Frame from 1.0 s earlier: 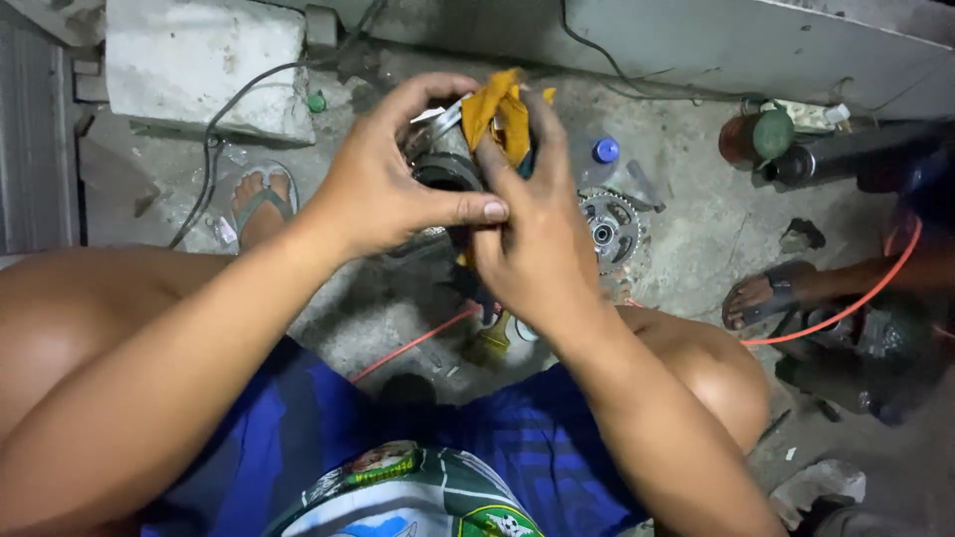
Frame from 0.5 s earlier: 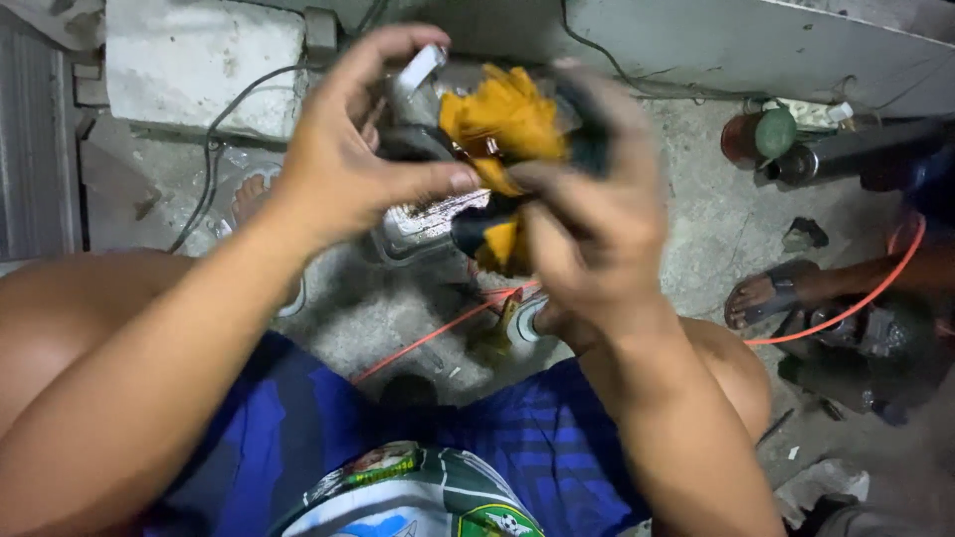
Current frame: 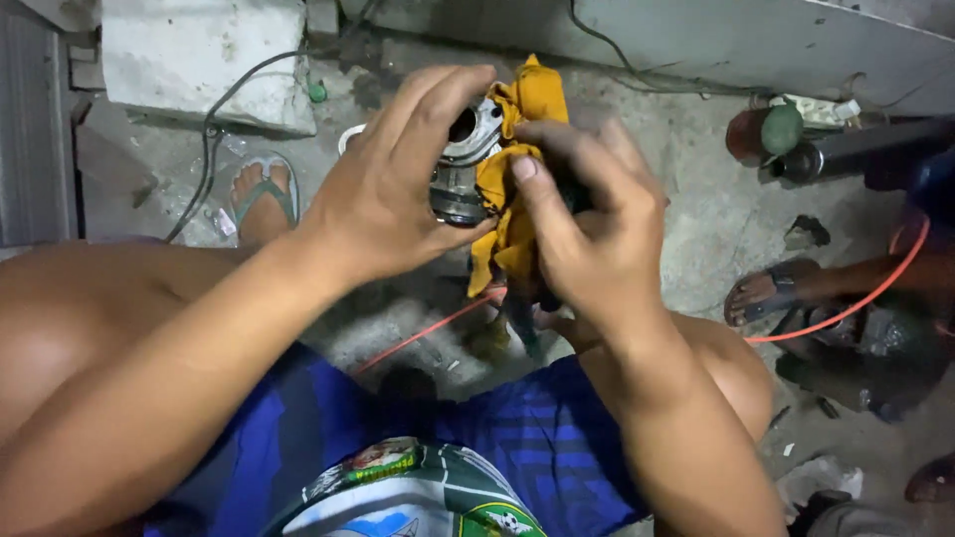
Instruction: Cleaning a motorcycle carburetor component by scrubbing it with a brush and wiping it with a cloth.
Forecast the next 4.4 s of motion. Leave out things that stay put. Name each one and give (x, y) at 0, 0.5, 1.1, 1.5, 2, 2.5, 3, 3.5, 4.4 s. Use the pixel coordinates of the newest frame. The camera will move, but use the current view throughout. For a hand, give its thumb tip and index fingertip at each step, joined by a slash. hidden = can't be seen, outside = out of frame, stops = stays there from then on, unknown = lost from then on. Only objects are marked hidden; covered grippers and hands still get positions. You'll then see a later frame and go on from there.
metal carburetor intake manifold with black rubber collar: (463, 160) (466, 152) (461, 147) (462, 153) (461, 180) (443, 171) (453, 172) (437, 151) (483, 146)
yellow and dark teal cloth: (518, 172) (474, 206) (471, 194) (490, 206) (489, 183) (475, 171) (497, 178) (470, 203) (500, 251)
left hand: (493, 228)/(489, 80) (430, 177)/(461, 114) (436, 194)/(454, 99) (471, 217)/(465, 98) (464, 222)/(480, 117) (469, 210)/(465, 98) (482, 225)/(479, 115) (449, 182)/(456, 75) (481, 201)/(477, 62)
right hand: (524, 163)/(525, 132) (479, 192)/(492, 153) (481, 188)/(473, 169) (502, 191)/(494, 175) (485, 192)/(481, 170) (492, 189)/(482, 167) (525, 195)/(504, 174) (479, 170)/(495, 179) (483, 193)/(471, 180)

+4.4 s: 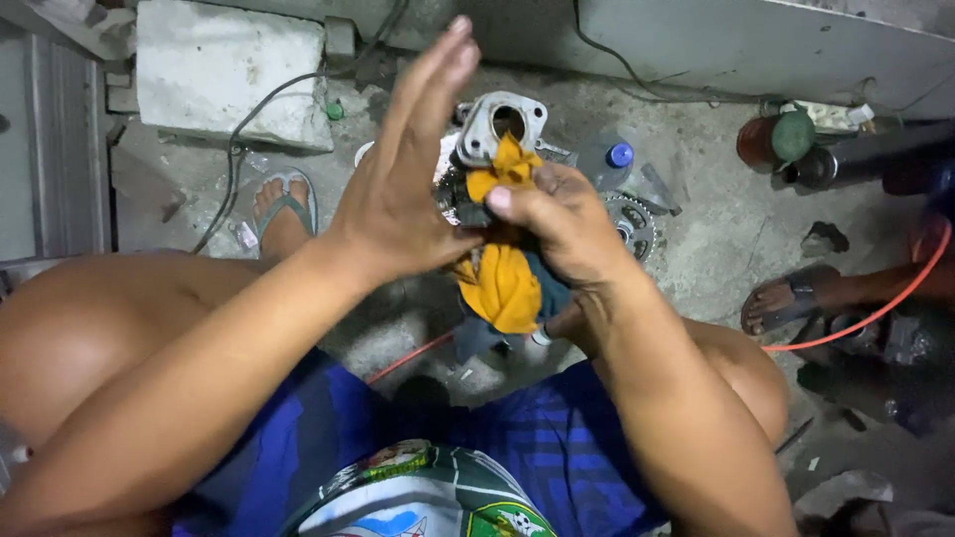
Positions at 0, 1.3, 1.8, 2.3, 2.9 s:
metal carburetor intake manifold with black rubber collar: (489, 152) (470, 224) (481, 241) (485, 203) (482, 251)
yellow and dark teal cloth: (507, 254) (479, 176) (484, 203) (564, 182) (508, 185)
left hand: (488, 206)/(481, 73) (485, 256)/(495, 180) (498, 292)/(498, 216) (482, 269)/(483, 155) (481, 302)/(469, 229)
right hand: (490, 198)/(479, 185) (490, 200)/(480, 146) (496, 233)/(507, 207) (545, 187)/(569, 179) (508, 223)/(523, 194)

